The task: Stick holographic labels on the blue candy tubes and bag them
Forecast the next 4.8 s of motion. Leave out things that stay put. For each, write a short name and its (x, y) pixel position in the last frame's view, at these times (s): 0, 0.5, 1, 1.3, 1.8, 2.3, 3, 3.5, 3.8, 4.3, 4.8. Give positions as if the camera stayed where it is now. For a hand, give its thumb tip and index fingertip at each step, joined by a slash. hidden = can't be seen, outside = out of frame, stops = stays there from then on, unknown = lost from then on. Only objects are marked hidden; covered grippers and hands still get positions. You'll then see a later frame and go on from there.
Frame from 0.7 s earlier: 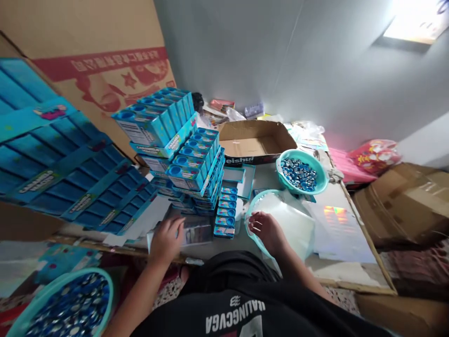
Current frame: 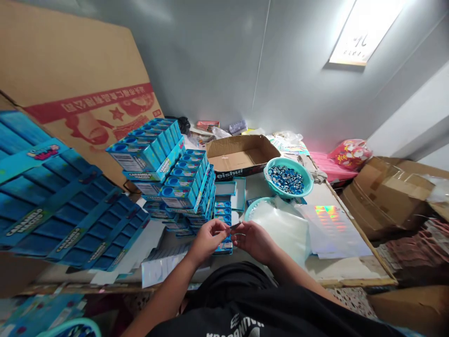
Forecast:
holographic label sheet: (167, 264) (167, 264) (167, 264) (167, 264) (167, 264) (167, 264) (180, 250) (177, 277) (182, 274) (198, 271) (194, 271)
small holographic label: (235, 226) (229, 226) (227, 228) (227, 229) (230, 232) (225, 234) (220, 236) hidden hidden hidden hidden
left hand: (231, 230)/(225, 232) (230, 230)/(227, 230) (228, 226)/(223, 228) (229, 227)/(224, 234) (224, 232)/(222, 231) (217, 232)/(213, 231) (174, 261)/(180, 257) (174, 277)/(176, 260) (166, 272)/(172, 257) (180, 265)/(178, 254) (177, 267)/(175, 255)
right hand: (242, 223)/(236, 230) (234, 225)/(232, 218) (230, 228)/(228, 231) (233, 227)/(231, 224) (235, 233)/(237, 230) (232, 237)/(233, 234) (248, 232)/(248, 230) (195, 258)/(190, 264) (205, 249)/(199, 255) (215, 246)/(208, 249) (211, 249)/(202, 252)

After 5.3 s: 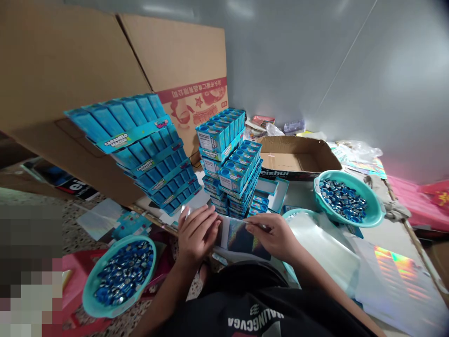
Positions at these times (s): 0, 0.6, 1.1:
holographic label sheet: (234, 237) (238, 223) (237, 219)
left hand: (215, 222)/(219, 216) (223, 211)/(227, 205) (225, 206)/(227, 199)
right hand: (247, 226)/(240, 227) (251, 218)/(243, 217) (250, 215)/(243, 215)

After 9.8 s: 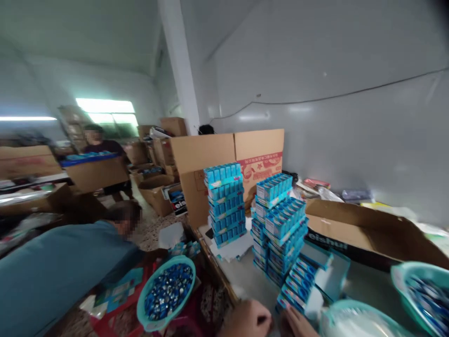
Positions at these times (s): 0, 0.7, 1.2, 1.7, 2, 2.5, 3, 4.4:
left hand: (273, 317)/(275, 323) (286, 316)/(291, 305) (292, 314)/(295, 307) (288, 317)/(293, 315) (292, 325)/(296, 325) (289, 316)/(293, 319) (285, 314)/(292, 317) (275, 336)/outside
right hand: (276, 315)/(270, 313) (300, 314)/(295, 315) (306, 313)/(301, 316) (299, 323)/(296, 320) (302, 326)/(300, 330) (304, 329)/(299, 324) (304, 328)/(295, 320) outside

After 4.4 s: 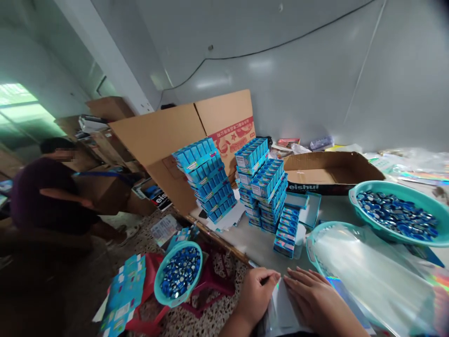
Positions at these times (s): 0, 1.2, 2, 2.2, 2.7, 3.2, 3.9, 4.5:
holographic label sheet: (282, 311) (280, 304) (296, 299) (297, 299) (302, 294) (304, 299) (309, 300) (328, 313)
left hand: (279, 274)/(284, 285) (273, 273)/(278, 281) (285, 272)/(289, 273) (285, 270)/(290, 271) (292, 268)/(297, 269) (293, 271)/(297, 272) (298, 272)/(302, 273) (318, 296)/(321, 283)
right hand: (293, 290)/(278, 280) (286, 287)/(276, 284) (298, 274)/(294, 274) (300, 273)/(297, 276) (306, 271)/(300, 274) (310, 275)/(305, 278) (320, 281)/(314, 279) (336, 292)/(322, 282)

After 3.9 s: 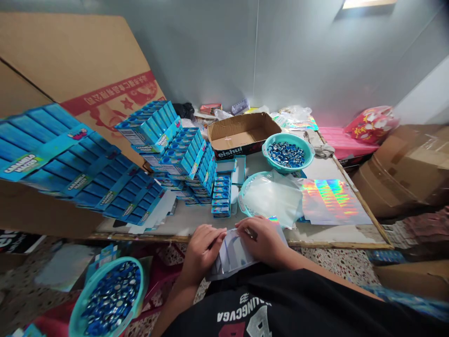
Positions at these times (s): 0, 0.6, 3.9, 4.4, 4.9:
holographic label sheet: (235, 253) (248, 253) hidden (232, 229) (277, 205)
small holographic label: hidden hidden hidden (191, 247) (197, 228)
left hand: (224, 236)/(228, 234) (240, 246)/(242, 234) unknown
right hand: (242, 231)/(237, 233) (253, 234)/(243, 232) unknown

